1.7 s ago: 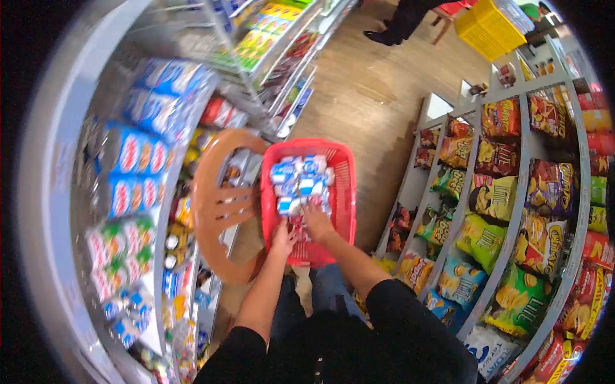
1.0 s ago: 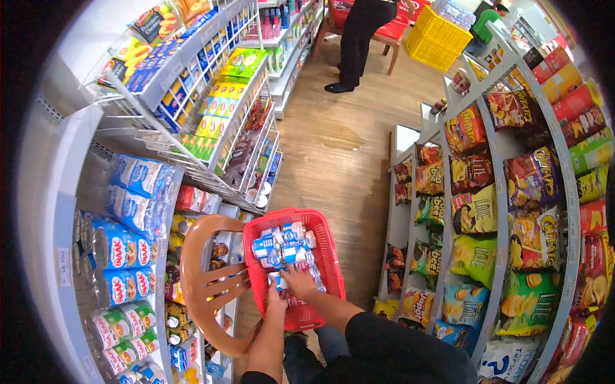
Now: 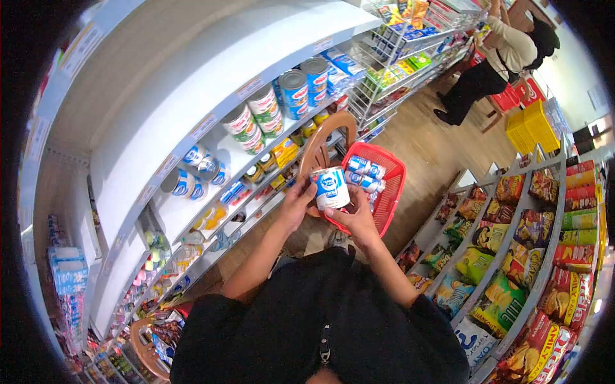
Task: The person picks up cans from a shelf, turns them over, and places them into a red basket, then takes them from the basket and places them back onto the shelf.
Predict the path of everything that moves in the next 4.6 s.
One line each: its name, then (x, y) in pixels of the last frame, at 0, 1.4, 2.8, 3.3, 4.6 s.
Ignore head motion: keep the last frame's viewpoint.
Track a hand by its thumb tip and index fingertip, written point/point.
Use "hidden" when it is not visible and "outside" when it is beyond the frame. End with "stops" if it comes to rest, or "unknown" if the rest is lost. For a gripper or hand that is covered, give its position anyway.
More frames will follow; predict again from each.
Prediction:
blue and white milk can: (331, 189) (200, 204) (194, 192) stops
blue and white milk can: hidden hidden hidden (376, 175) (335, 179)
left hand: (314, 183)/(320, 173) (199, 217)/(182, 197) (227, 225)/(225, 219) (351, 181)/(349, 182) (329, 171)/(321, 163)
right hand: (326, 209)/(341, 185) (196, 218)/(199, 190) (315, 223)/(327, 208) (370, 189)/(376, 177) (338, 186)/(346, 171)

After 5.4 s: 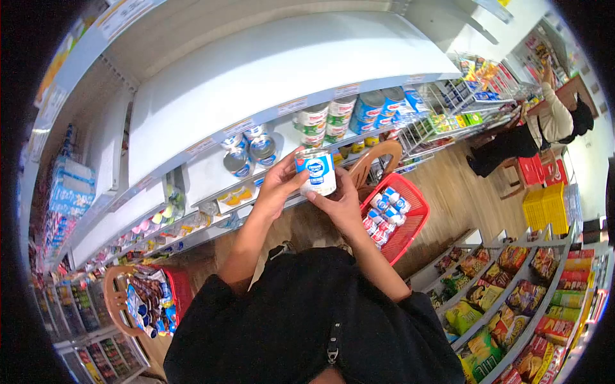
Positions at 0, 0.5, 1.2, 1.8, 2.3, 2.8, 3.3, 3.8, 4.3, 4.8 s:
blue and white milk can: (316, 173) (270, 152) (260, 142) stops
blue and white milk can: hidden hidden hidden hidden (401, 211) (397, 210) (404, 215) (394, 211) (284, 185) (230, 160)
left hand: (307, 169)/(302, 145) (269, 169)/(252, 134) (258, 149)/(242, 131) (302, 193)/(298, 181) (388, 218)/(382, 218) (392, 212)/(387, 215) (399, 208)/(399, 213) (392, 211)/(384, 198) (294, 204)/(265, 173) (234, 172)/(214, 150)
right hand: (309, 190)/(325, 165) (264, 170)/(281, 141) (258, 150)/(270, 128) (347, 207)/(363, 191) (398, 230)/(408, 223) (394, 220)/(401, 209) (408, 218)/(402, 217) (389, 223)/(392, 211) (283, 204)/(295, 171) (225, 173)/(243, 149)

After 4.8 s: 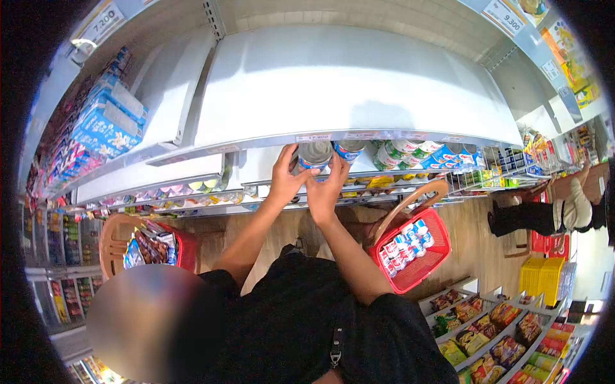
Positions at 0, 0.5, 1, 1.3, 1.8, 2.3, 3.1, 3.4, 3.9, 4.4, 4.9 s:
blue and white milk can: (411, 231) (411, 231) (411, 231) (411, 231) (411, 231) (405, 233) (440, 248) (425, 238) (371, 211) (347, 192) (347, 175)
left hand: (316, 169)/(300, 139) (316, 161)/(306, 141) (309, 169)/(291, 146) (361, 217)/(363, 209) (419, 244)/(409, 238) (406, 223)/(395, 229) (438, 241)/(434, 227) (420, 241)/(415, 222) (366, 214)/(358, 195) (347, 208)/(336, 174) (349, 188)/(335, 163)
right hand: (305, 167)/(334, 150) (304, 158)/(331, 151) (331, 191)/(353, 178) (399, 260)/(409, 259) (418, 251)/(430, 246) (405, 237)/(416, 236) (437, 256)/(446, 240) (425, 247)/(440, 226) (369, 228)/(387, 199) (343, 207)/(366, 181) (343, 185)/(365, 165)

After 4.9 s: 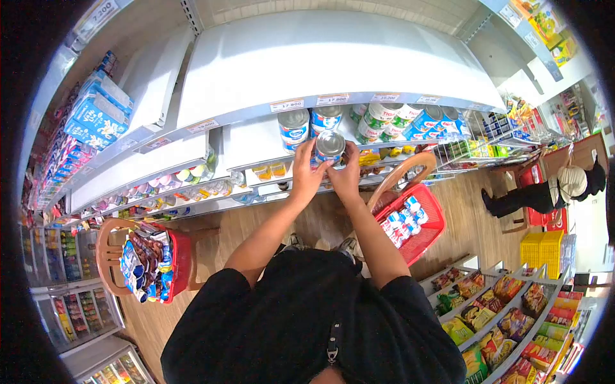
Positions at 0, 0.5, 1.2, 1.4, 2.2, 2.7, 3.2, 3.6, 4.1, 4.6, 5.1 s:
blue and white milk can: (329, 148) (330, 138) (328, 132) stops
blue and white milk can: (421, 216) (421, 216) (421, 216) (421, 216) (421, 216) (421, 216) (421, 216) (421, 216) (427, 225) (417, 229) (366, 211)
left hand: (331, 160)/(315, 136) (333, 153)/(314, 131) (329, 148)/(312, 129) (329, 148)/(312, 129) (298, 160)/(289, 145) (386, 230)/(388, 227) (421, 217)/(411, 223) (424, 212)/(414, 217) (430, 222)/(423, 223) (417, 229)/(413, 223) (368, 224)/(358, 195)
right hand: (325, 158)/(345, 137) (329, 150)/(344, 129) (324, 144)/(341, 122) (325, 144)/(341, 122) (328, 150)/(349, 127) (408, 249)/(418, 244) (422, 224)/(434, 218) (424, 221)/(431, 217) (427, 226)/(432, 234) (411, 236)/(433, 232) (360, 227)/(384, 205)

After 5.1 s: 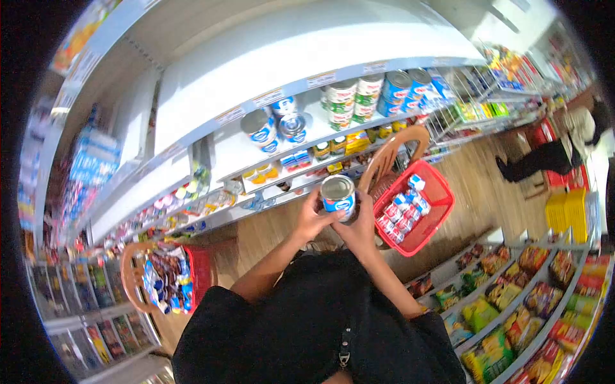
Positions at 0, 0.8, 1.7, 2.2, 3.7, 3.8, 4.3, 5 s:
blue and white milk can: (338, 197) (290, 120) stops
blue and white milk can: (416, 182) (416, 182) (416, 182) (416, 182) (433, 190) (430, 189) (412, 183) (273, 158)
left hand: (342, 210)/(331, 182) (294, 142)/(273, 122) (326, 184)/(329, 173) (415, 190)/(405, 194) (424, 182)/(425, 185) (423, 181)/(423, 180) (406, 190)/(395, 169) (280, 172)/(259, 150)
right hand: (333, 214)/(354, 187) (283, 131)/(303, 106) (340, 172)/(355, 155) (421, 203)/(433, 192) (443, 194)/(426, 201) (441, 193)/(426, 199) (406, 197)/(415, 178) (275, 173)/(286, 147)

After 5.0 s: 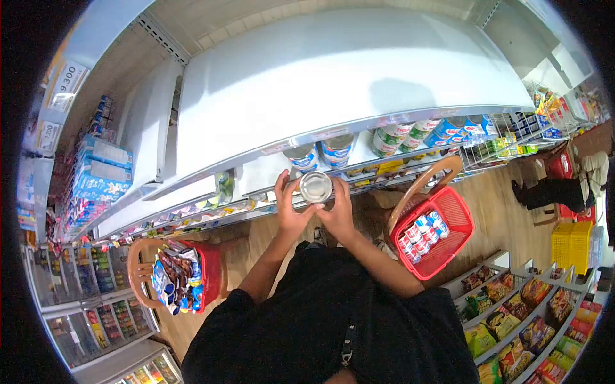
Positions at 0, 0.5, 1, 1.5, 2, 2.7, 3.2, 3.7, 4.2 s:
blue and white milk can: (316, 188) (308, 169) (306, 162) (307, 159) (312, 157) hidden hidden hidden hidden
blue and white milk can: (442, 230) (442, 230) (442, 230) (442, 230) (442, 230) (442, 230) (436, 230) (451, 229) (456, 234)
left hand: (320, 201)/(299, 175) (313, 186)/(296, 156) (312, 175)/(296, 150) (313, 172)/(296, 149) (314, 200)/(305, 185) (443, 230)/(446, 218) (435, 225)/(446, 219) (447, 230)/(441, 222) (458, 231)/(452, 223)
right hand: (314, 202)/(330, 175) (309, 184)/(330, 165) (309, 174)/(327, 160) (308, 174)/(327, 160) (380, 228)/(399, 221) (445, 238)/(453, 227) (439, 229)/(442, 224) (451, 234)/(457, 233) (454, 243)/(466, 231)

